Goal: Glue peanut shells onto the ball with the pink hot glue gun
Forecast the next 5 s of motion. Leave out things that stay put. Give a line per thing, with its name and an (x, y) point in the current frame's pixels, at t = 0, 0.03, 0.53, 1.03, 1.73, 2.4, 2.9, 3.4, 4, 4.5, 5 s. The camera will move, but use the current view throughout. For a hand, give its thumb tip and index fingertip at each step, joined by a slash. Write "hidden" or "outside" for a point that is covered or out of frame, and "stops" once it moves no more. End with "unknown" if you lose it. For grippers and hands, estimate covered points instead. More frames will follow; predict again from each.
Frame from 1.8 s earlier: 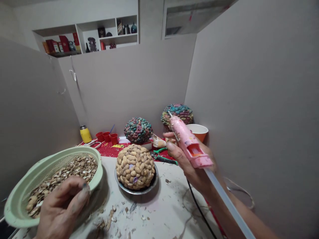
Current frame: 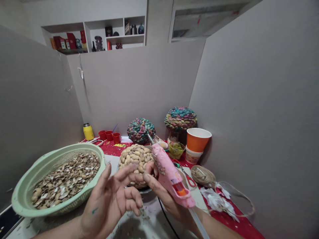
pink hot glue gun: (170, 175) (173, 176) (158, 180) (183, 182) (235, 158) (167, 145) (162, 147) (163, 146) (163, 147) stops
left hand: (114, 159)/(138, 163) (112, 158)/(133, 159) (103, 156)/(124, 152) (94, 150)/(109, 144) (102, 166)/(97, 153) (136, 190)/(124, 160) (136, 187)/(124, 157) (135, 185)/(120, 156) (132, 183)/(124, 164) (132, 179)/(125, 161) (130, 177)/(124, 162)
right hand: (146, 173)/(149, 176) (147, 175)/(150, 179) (137, 186)/(138, 177) (149, 180)/(150, 176) (189, 155)/(202, 162) (156, 146)/(156, 146) (152, 150)/(151, 153) (154, 149)/(153, 154) (153, 149)/(152, 153) (151, 151)/(150, 151) (151, 152)/(150, 151)

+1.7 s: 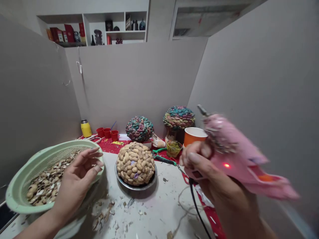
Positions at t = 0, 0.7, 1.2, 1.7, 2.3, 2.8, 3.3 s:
pink hot glue gun: (235, 156) (165, 143) (161, 145) (162, 144) (161, 145) stops
left hand: (101, 163)/(96, 149) (133, 187)/(123, 157) (134, 184)/(122, 155) (132, 182)/(118, 153) (130, 180)/(123, 162) (130, 176)/(123, 159) (128, 174)/(122, 159)
right hand: (190, 152)/(201, 160) (155, 144)/(154, 144) (151, 147)/(150, 151) (152, 147)/(151, 152) (151, 147)/(150, 151) (150, 149)/(149, 149) (150, 150)/(149, 149)

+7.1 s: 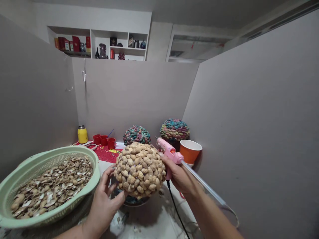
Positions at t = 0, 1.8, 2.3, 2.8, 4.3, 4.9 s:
pink hot glue gun: (169, 153) (185, 162) hidden hidden (163, 165) (163, 165)
ball covered in unpainted peanut shells: (140, 169) (129, 175) (133, 176) (136, 176) (138, 181) (138, 182)
left hand: (125, 187)/(116, 168) (87, 212)/(90, 213) (108, 204)/(108, 180) (120, 202)/(116, 169) (120, 185)/(121, 171) (120, 185)/(121, 170)
right hand: (157, 152)/(153, 151) (169, 155)/(163, 157) unknown

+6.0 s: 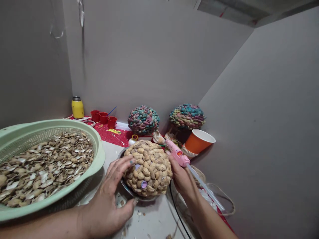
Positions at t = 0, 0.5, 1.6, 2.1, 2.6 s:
pink hot glue gun: (177, 154) (175, 154) hidden (185, 162) (183, 163)
ball covered in unpainted peanut shells: (147, 169) (144, 170) (153, 171) (156, 170) (156, 169)
left hand: (127, 193)/(135, 163) (126, 211)/(135, 172) (131, 186)/(149, 191) (137, 178)/(156, 182) (136, 178)/(153, 181)
right hand: (166, 151)/(160, 145) (162, 154)/(155, 151) unknown

